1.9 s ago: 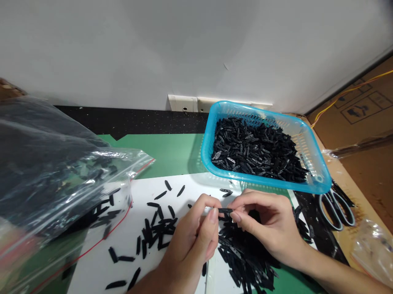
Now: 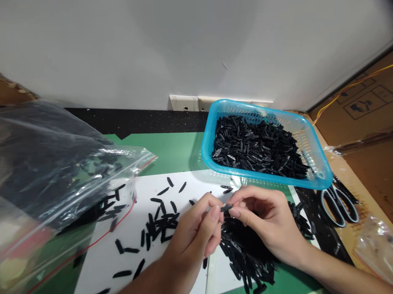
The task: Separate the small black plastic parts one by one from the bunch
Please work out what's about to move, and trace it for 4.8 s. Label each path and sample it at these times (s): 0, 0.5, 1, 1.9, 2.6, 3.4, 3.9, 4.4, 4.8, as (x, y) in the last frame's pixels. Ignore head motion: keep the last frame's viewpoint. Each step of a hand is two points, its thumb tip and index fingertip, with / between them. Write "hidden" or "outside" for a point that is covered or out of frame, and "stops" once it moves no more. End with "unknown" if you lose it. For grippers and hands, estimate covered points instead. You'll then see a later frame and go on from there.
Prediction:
small black plastic part: hidden hidden hidden hidden hidden hidden (225, 214) (226, 207) (226, 206)
left hand: (218, 202)/(220, 229) (217, 204)/(219, 225) (218, 205)/(222, 214) (203, 206)/(222, 204) (200, 200)/(224, 216) (203, 183)/(223, 201) (223, 198)/(220, 224) (222, 199)/(218, 224) (222, 201)/(218, 228)
right hand: (226, 211)/(227, 210) (227, 209)/(227, 210) (228, 207)/(228, 204) (216, 259)/(201, 251) (217, 252)/(211, 250) (209, 292)/(195, 291) (230, 215)/(231, 217) (228, 207)/(229, 209) (226, 208)/(231, 209)

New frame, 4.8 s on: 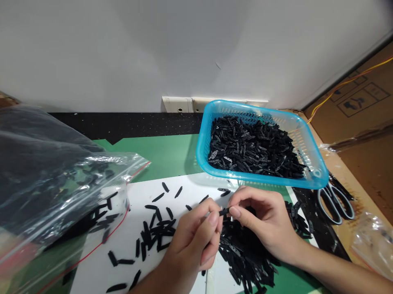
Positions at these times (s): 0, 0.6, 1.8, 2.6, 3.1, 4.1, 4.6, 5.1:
bunch of small black plastic parts: hidden hidden (197, 266) (190, 261) (189, 251) (191, 236) stops
small black plastic part: hidden hidden hidden hidden hidden (239, 215) (229, 215) (219, 218)
left hand: (219, 206)/(216, 234) (219, 206)/(215, 236) (212, 203)/(213, 214) (205, 195)/(209, 204) (200, 190)/(204, 199) (211, 212)/(207, 241) (209, 211)/(201, 243) (211, 210)/(197, 244)
right hand: (224, 213)/(229, 214) (228, 218)/(229, 220) (213, 284)/outside (219, 289)/(206, 288) (217, 293)/outside (239, 212)/(243, 210) (223, 223)/(223, 213) (225, 222)/(223, 223)

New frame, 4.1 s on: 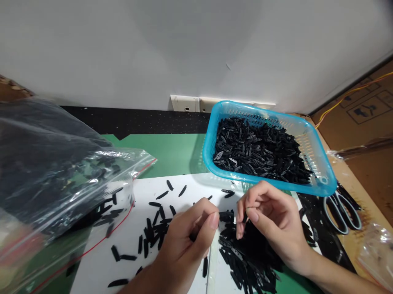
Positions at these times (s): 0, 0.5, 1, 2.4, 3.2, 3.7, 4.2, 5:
bunch of small black plastic parts: (194, 235) (193, 234) (195, 234) hidden (198, 244) (196, 237) (197, 237) hidden
small black plastic part: (245, 217) (234, 216) (223, 218) (223, 218) hidden hidden hidden hidden
left hand: (216, 212)/(210, 241) (213, 211)/(204, 243) (216, 211)/(200, 243) (216, 213)/(205, 246) (227, 223)/(224, 244) (220, 214)/(220, 229) (220, 214)/(219, 234) (216, 213)/(221, 228)
right hand: (245, 214)/(249, 213) (228, 224)/(228, 214) (229, 223)/(227, 224) (230, 220)/(229, 228) (223, 234)/(219, 217) (234, 223)/(232, 219) (234, 222)/(233, 221) (232, 218)/(231, 214)

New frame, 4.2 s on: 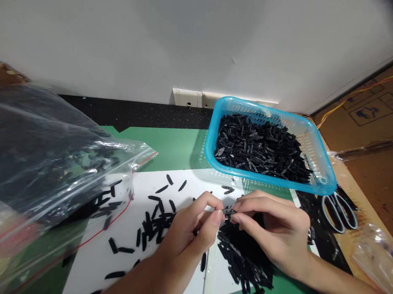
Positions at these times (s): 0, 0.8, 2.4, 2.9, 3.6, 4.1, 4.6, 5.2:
bunch of small black plastic parts: (196, 231) hidden hidden hidden (197, 236) (199, 241) (200, 248) (196, 239)
left hand: (220, 209)/(218, 229) (216, 208)/(221, 223) (203, 213)/(218, 190) (218, 215)/(224, 225) (219, 213)/(215, 240) (218, 210)/(219, 235) (201, 208)/(216, 192) (188, 180)/(216, 186)
right hand: (233, 218)/(234, 217) (232, 213)/(231, 209) (206, 261)/(202, 252) (228, 234)/(223, 241) (231, 209)/(231, 208) (232, 210)/(233, 210) (228, 237)/(228, 243) (208, 273)/(206, 271)

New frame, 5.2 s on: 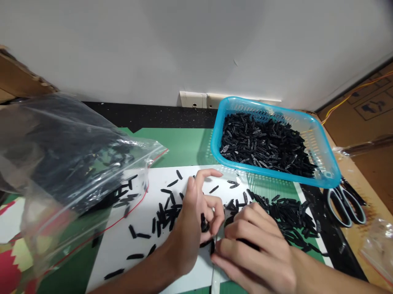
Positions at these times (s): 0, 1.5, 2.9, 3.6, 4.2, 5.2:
bunch of small black plastic parts: (204, 224) hidden hidden hidden hidden (174, 162)
left hand: (196, 171)/(222, 180) (229, 202)/(220, 216) (247, 160)/(241, 150) (215, 142)/(214, 133) (196, 136)/(190, 155) (196, 149)/(188, 159)
right hand: (216, 253)/(215, 252) (226, 207)/(226, 206) (234, 168)/(233, 158) (207, 144)/(213, 170) (196, 144)/(194, 164) (208, 147)/(206, 163)

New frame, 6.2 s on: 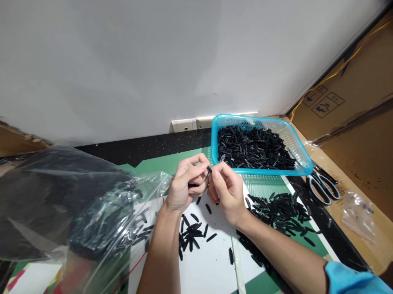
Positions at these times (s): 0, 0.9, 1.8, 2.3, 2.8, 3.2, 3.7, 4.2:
left hand: (210, 164)/(203, 174) (212, 166)/(207, 175) (208, 171)/(201, 179) (212, 172)/(200, 179) (204, 164)/(194, 179) (208, 167)/(196, 181) (208, 167)/(195, 182) (210, 164)/(202, 180)
right hand: (213, 171)/(212, 184) (210, 173)/(212, 183) (206, 175)/(202, 184) (205, 176)/(202, 185) (205, 177)/(202, 183) (204, 177)/(205, 186) (206, 178)/(208, 180) (210, 175)/(209, 184)

